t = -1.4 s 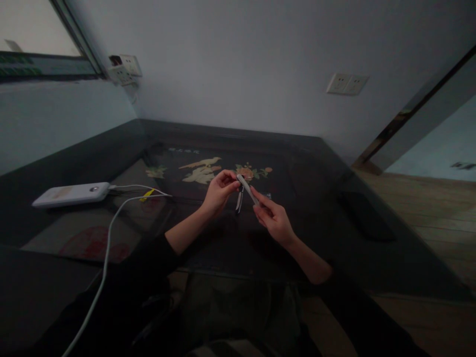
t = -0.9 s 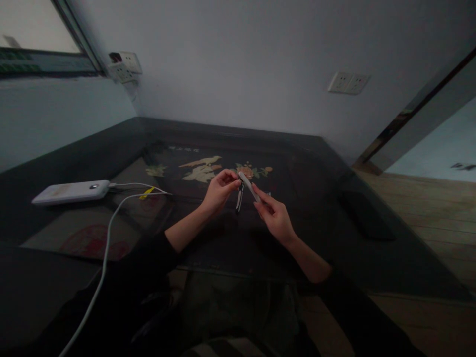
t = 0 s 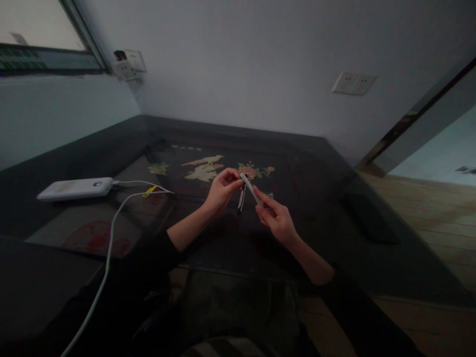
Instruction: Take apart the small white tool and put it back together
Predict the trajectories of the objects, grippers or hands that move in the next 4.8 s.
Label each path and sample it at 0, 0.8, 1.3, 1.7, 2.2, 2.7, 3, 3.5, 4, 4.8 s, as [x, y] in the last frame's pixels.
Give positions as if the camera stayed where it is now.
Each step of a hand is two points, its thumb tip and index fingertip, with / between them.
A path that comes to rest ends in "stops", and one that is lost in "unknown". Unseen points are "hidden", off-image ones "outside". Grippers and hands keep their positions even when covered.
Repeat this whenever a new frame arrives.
small white cleaning brush: [251, 189] [254, 186] [251, 189] [257, 185] [258, 182] [255, 185] [251, 190] [251, 189] [256, 185] [252, 188]
right hand: [256, 207]/[250, 188] [258, 203]/[254, 186] [256, 207]/[250, 188] [260, 201]/[256, 184] [261, 201]/[258, 183] [259, 203]/[254, 185] [256, 206]/[250, 187] [256, 206]/[251, 188] [260, 202]/[255, 184] [257, 205]/[252, 187]

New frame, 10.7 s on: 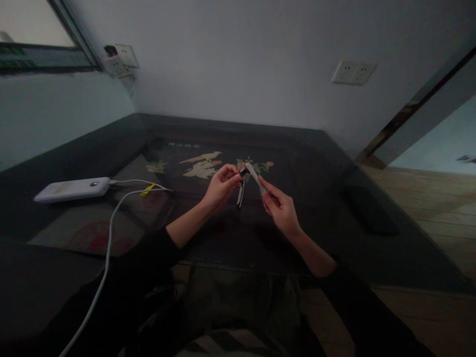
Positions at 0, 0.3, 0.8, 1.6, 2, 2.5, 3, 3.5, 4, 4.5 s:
right hand: [262, 194]/[257, 178] [259, 197]/[253, 180] [258, 197]/[251, 183] [259, 198]/[252, 183] [258, 198]/[251, 183] [261, 195]/[255, 180] [258, 198]/[251, 183] [261, 194]/[256, 179] [256, 200]/[248, 185] [262, 194]/[257, 178]

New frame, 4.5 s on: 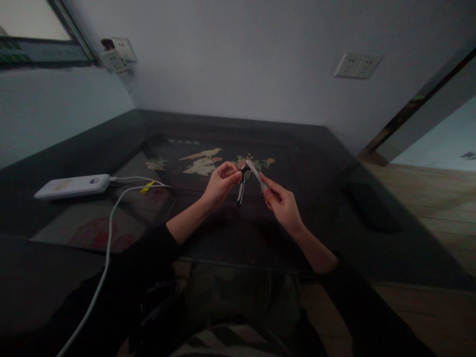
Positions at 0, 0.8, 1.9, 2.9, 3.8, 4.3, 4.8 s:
right hand: [263, 190]/[257, 175] [257, 196]/[250, 180] [257, 196]/[249, 180] [257, 195]/[250, 179] [262, 191]/[256, 175] [258, 195]/[251, 180] [260, 192]/[254, 177]

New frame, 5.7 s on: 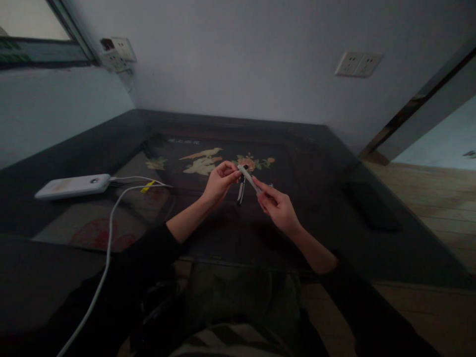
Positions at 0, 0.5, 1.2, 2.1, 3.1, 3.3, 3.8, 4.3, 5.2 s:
small white cleaning brush: [250, 179] [257, 176] [253, 179] [252, 178] [249, 181] [251, 179] [251, 179] [257, 175] [262, 171]
right hand: [257, 195]/[250, 179] [261, 190]/[256, 175] [259, 192]/[253, 176] [258, 194]/[252, 178] [256, 196]/[249, 180] [258, 194]/[251, 179] [258, 194]/[251, 179] [262, 190]/[256, 174] [266, 186]/[263, 170]

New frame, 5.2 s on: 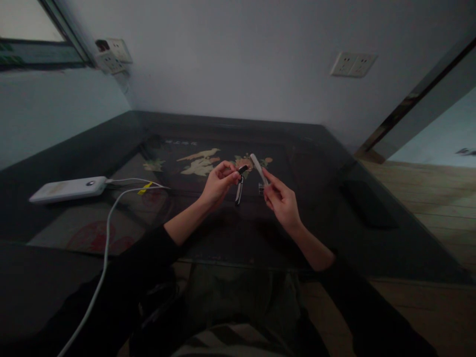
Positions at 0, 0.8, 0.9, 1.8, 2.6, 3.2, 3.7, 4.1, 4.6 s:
small white cleaning brush: [260, 171] [283, 182] [282, 182] [289, 206] stops
small dark razor blade piece: [242, 170] [245, 179] [245, 181] [258, 170] [262, 176] [262, 185] stops
left hand: [241, 173]/[233, 172] [252, 190]/[249, 173] [253, 191]/[251, 176] [263, 177]/[259, 165] [258, 180]/[262, 171] [262, 196]/[263, 180] [261, 196]/[263, 183] [260, 196]/[262, 183] [259, 184]/[261, 181]
right hand: [264, 186]/[261, 170] [285, 186]/[283, 179] [285, 187]/[283, 179] [262, 166]/[262, 174] [266, 174]/[268, 179] [264, 183]/[265, 184] [264, 183]/[263, 185] [263, 183]/[263, 183] [265, 190]/[266, 182]

